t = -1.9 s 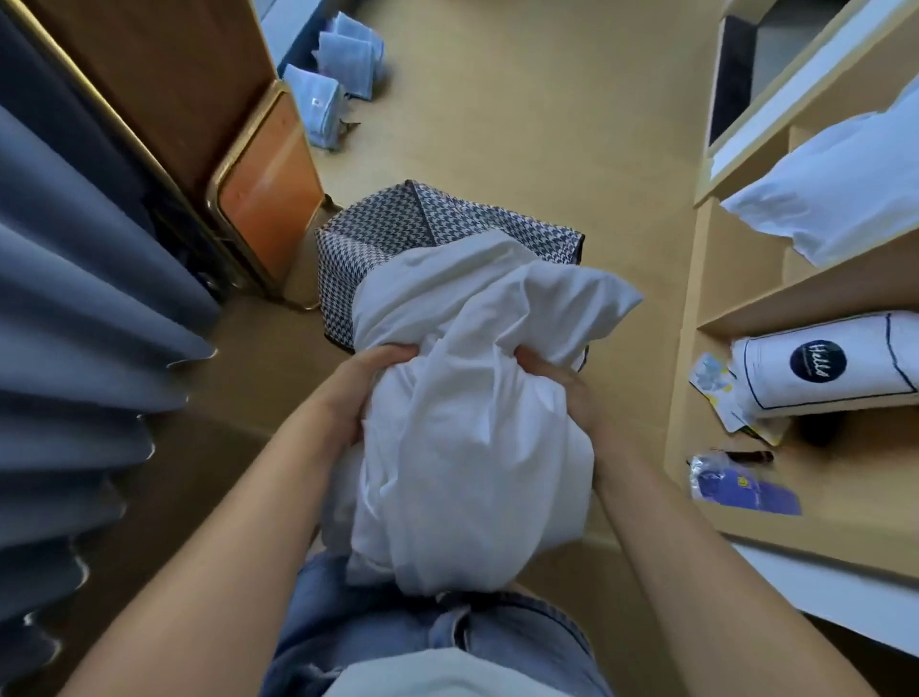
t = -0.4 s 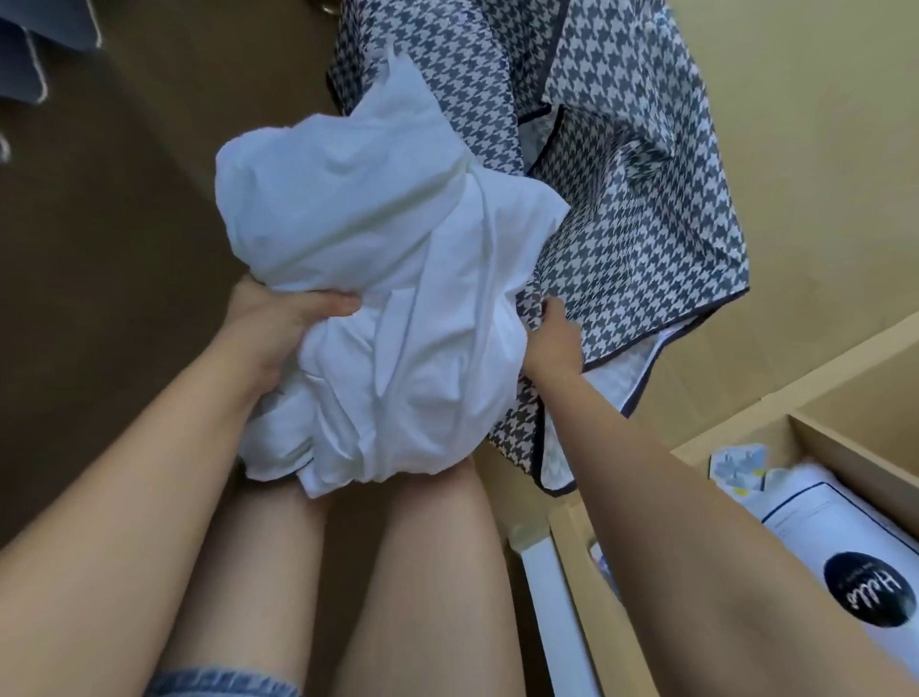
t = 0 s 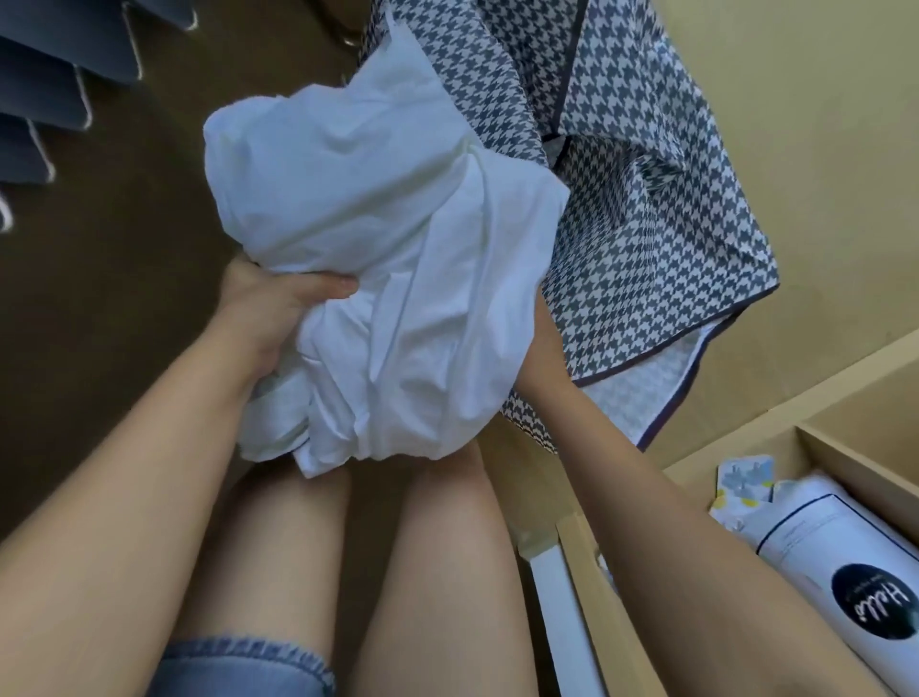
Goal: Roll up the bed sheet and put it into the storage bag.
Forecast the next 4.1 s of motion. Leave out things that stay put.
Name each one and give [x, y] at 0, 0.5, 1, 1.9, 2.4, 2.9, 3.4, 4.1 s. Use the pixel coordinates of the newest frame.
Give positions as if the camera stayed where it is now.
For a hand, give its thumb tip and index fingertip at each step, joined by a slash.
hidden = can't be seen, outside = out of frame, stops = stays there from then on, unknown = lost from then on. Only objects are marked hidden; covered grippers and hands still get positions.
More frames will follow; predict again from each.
white bed sheet with red mark: [388, 273] [318, 246] [437, 225] outside [612, 270] [604, 265] [593, 247] [566, 254]
houndstooth storage bag: [603, 208] [557, 217] [626, 243] [834, 287] [670, 229] [609, 261] [605, 240] [566, 265]
left hand: [361, 290]/[320, 246] [307, 261]/[239, 206] [430, 236]/[365, 136] outside [639, 266]/[692, 218] [557, 291]/[586, 268] [492, 225]/[499, 196] [487, 225]/[489, 205]
right hand: [493, 307]/[495, 296] [513, 305]/[508, 312] [599, 301]/[589, 305] outside [865, 319]/[862, 335] [625, 321]/[630, 325] [503, 263]/[513, 211] [491, 299]/[506, 269]

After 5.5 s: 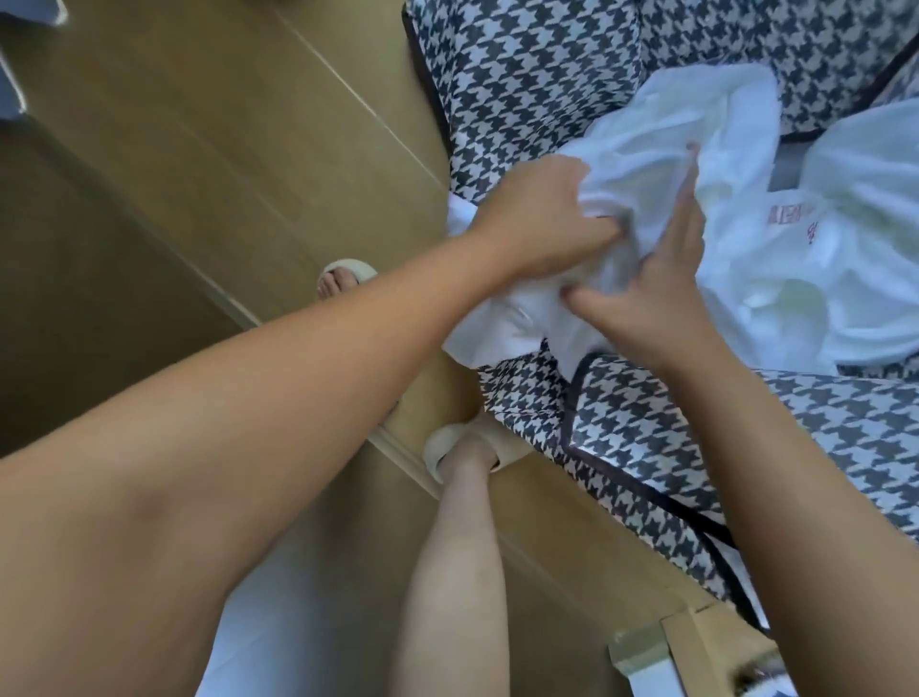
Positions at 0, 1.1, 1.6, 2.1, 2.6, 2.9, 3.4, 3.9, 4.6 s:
white bed sheet with red mark: [704, 230] [804, 252] [776, 246] [766, 234] [769, 236] [782, 222] outside stops
houndstooth storage bag: [704, 259] [704, 259] [704, 259] [704, 259] [703, 189] [715, 181] [794, 160] [839, 145] outside
left hand: [607, 209]/[566, 215] [640, 217]/[671, 179] [628, 113]/[677, 47] [598, 81]/[633, 37] [574, 92]/[585, 73] [612, 36]/[619, 35] outside/[577, 23] outside unknown
right hand: [559, 283]/[633, 177] [726, 288]/[741, 264] [624, 261]/[695, 152] [629, 245]/[671, 160] [634, 237]/[672, 157] [610, 242]/[674, 159] [623, 171]/[614, 123] [808, 131]/[649, 175] unknown

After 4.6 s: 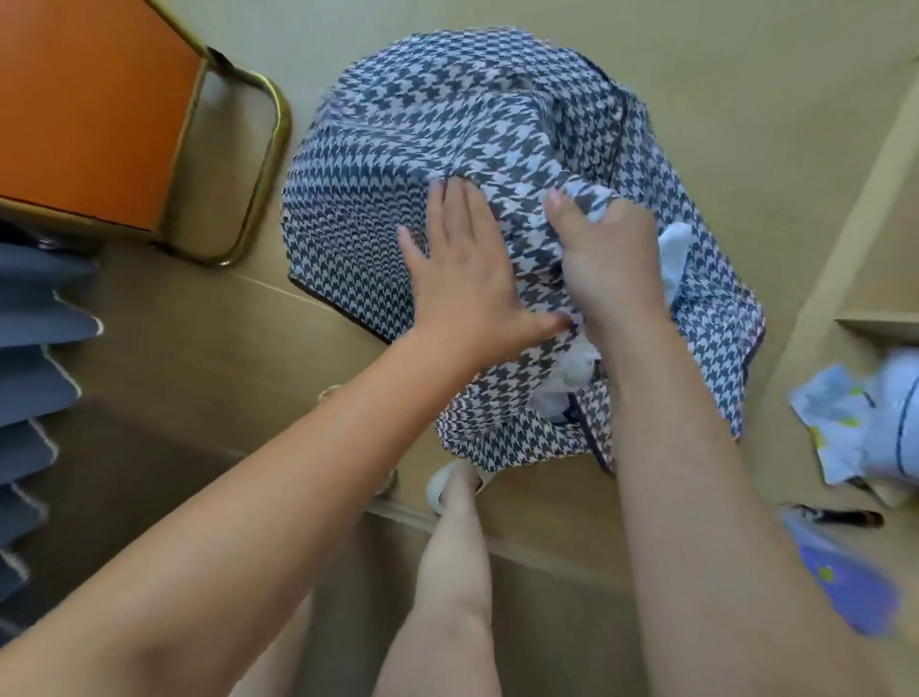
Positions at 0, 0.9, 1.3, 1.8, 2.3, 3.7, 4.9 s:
houndstooth storage bag: [524, 244] [548, 276] [527, 276] [525, 281] [545, 241] [425, 324] [606, 246]
left hand: [566, 307]/[467, 176] [571, 421]/[583, 404] [527, 453]/[539, 389] [536, 424]/[532, 415] [540, 455]/[533, 459] [473, 314]/[455, 346] outside
right hand: [545, 190]/[575, 228] [560, 439]/[556, 423] [581, 444]/[576, 403] [584, 444]/[575, 437] [639, 525]/[645, 515] [488, 345]/[484, 296] [903, 474]/[874, 485]

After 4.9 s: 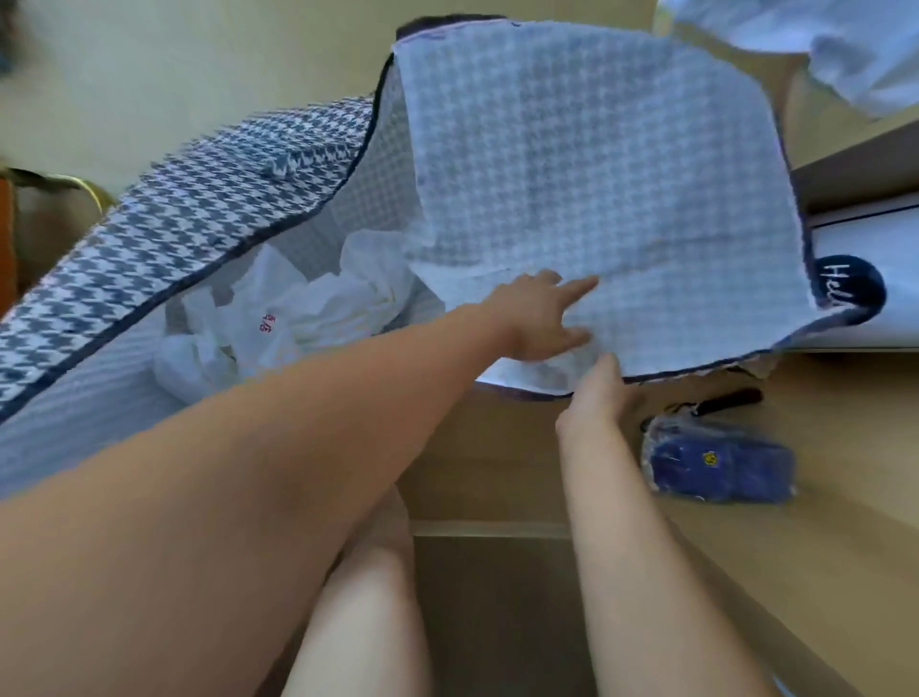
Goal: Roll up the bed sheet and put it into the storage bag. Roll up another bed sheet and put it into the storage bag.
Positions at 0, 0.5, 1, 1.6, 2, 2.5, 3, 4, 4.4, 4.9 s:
houndstooth storage bag: [402, 230] [345, 291] [348, 298] [274, 255] [266, 232] [270, 256] [270, 256] hidden hidden hidden
left hand: [585, 332]/[591, 276] [375, 466]/[375, 456] [135, 327]/[127, 233] outside outside outside outside outside outside outside
right hand: [595, 352]/[602, 368] [392, 391]/[412, 413] [292, 430]/[283, 448] outside [17, 400]/[20, 383] [150, 653]/[165, 606] outside outside outside outside

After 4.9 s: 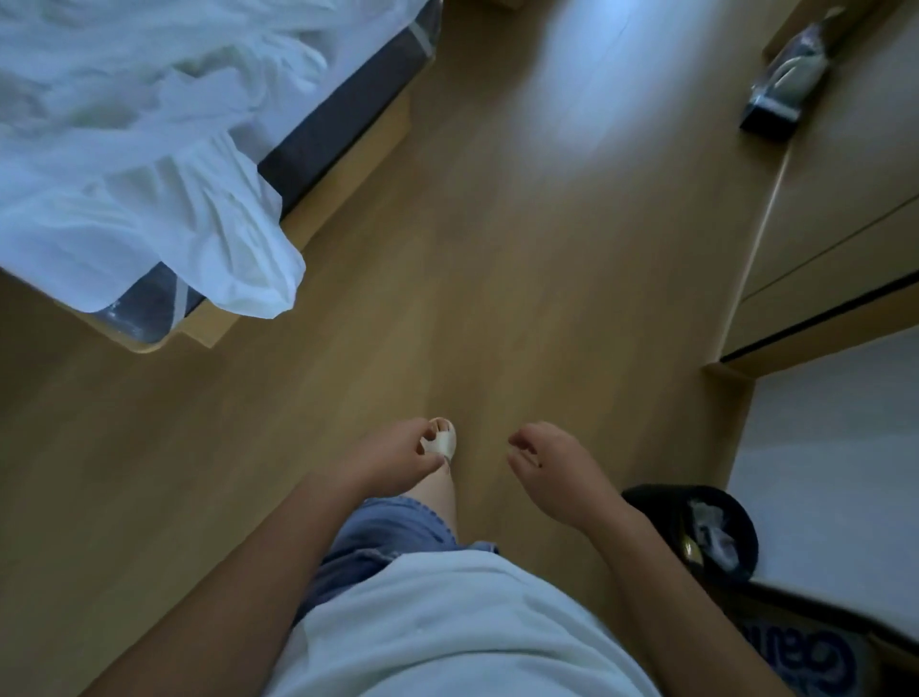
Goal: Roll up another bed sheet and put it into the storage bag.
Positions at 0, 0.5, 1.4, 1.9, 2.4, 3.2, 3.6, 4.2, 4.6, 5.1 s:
left hand: [446, 451]/[436, 436] [567, 153]/[554, 159] outside outside outside outside outside outside outside outside
right hand: [509, 444]/[510, 444] [585, 153]/[582, 161] outside outside outside outside outside outside outside outside

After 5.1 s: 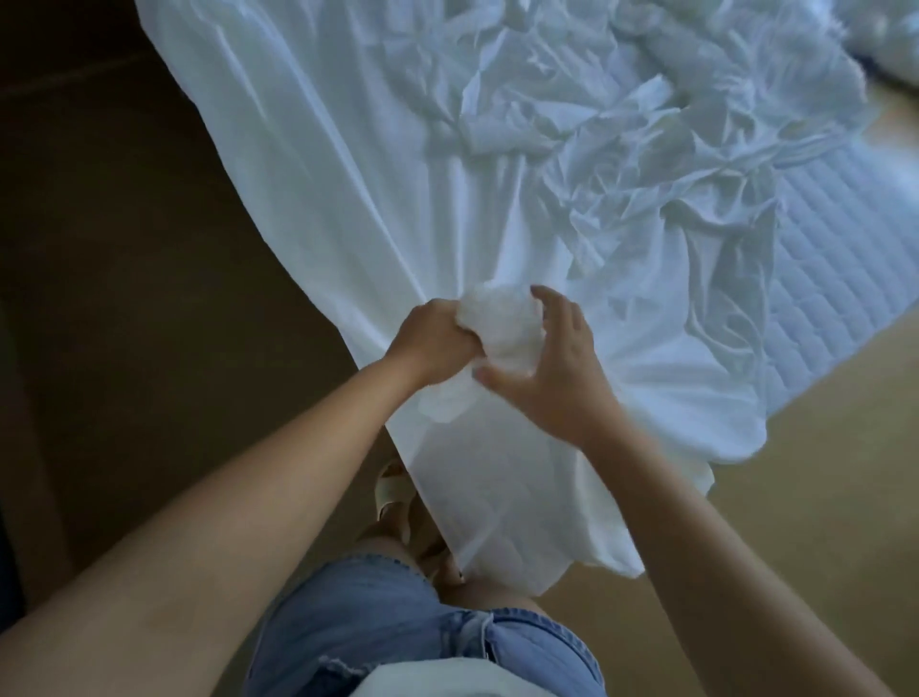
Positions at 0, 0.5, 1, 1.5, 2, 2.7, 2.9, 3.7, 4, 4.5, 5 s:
white bed sheet: [503, 201] [498, 215] [508, 223] [507, 229] [507, 233] [502, 243] [500, 244] [501, 245] [496, 247] [495, 241] [492, 254]
left hand: [480, 336]/[479, 344] [500, 446]/[502, 322] [507, 420]/[502, 415] [506, 397]/[505, 388] [518, 462]/[541, 350] [506, 449]/[525, 359] [480, 433]/[471, 413] [519, 450]/[520, 431] [522, 477]/[543, 359] [534, 422]/[529, 401] [513, 430]/[510, 413]
right hand: [474, 373]/[517, 296] [506, 377]/[512, 376] [508, 423]/[533, 342] [517, 405]/[542, 365] [539, 392]/[533, 397] [530, 425]/[522, 411] [499, 439]/[522, 363] [509, 502]/[515, 373] [550, 450]/[545, 420] [516, 468]/[555, 389] [527, 453]/[538, 374]

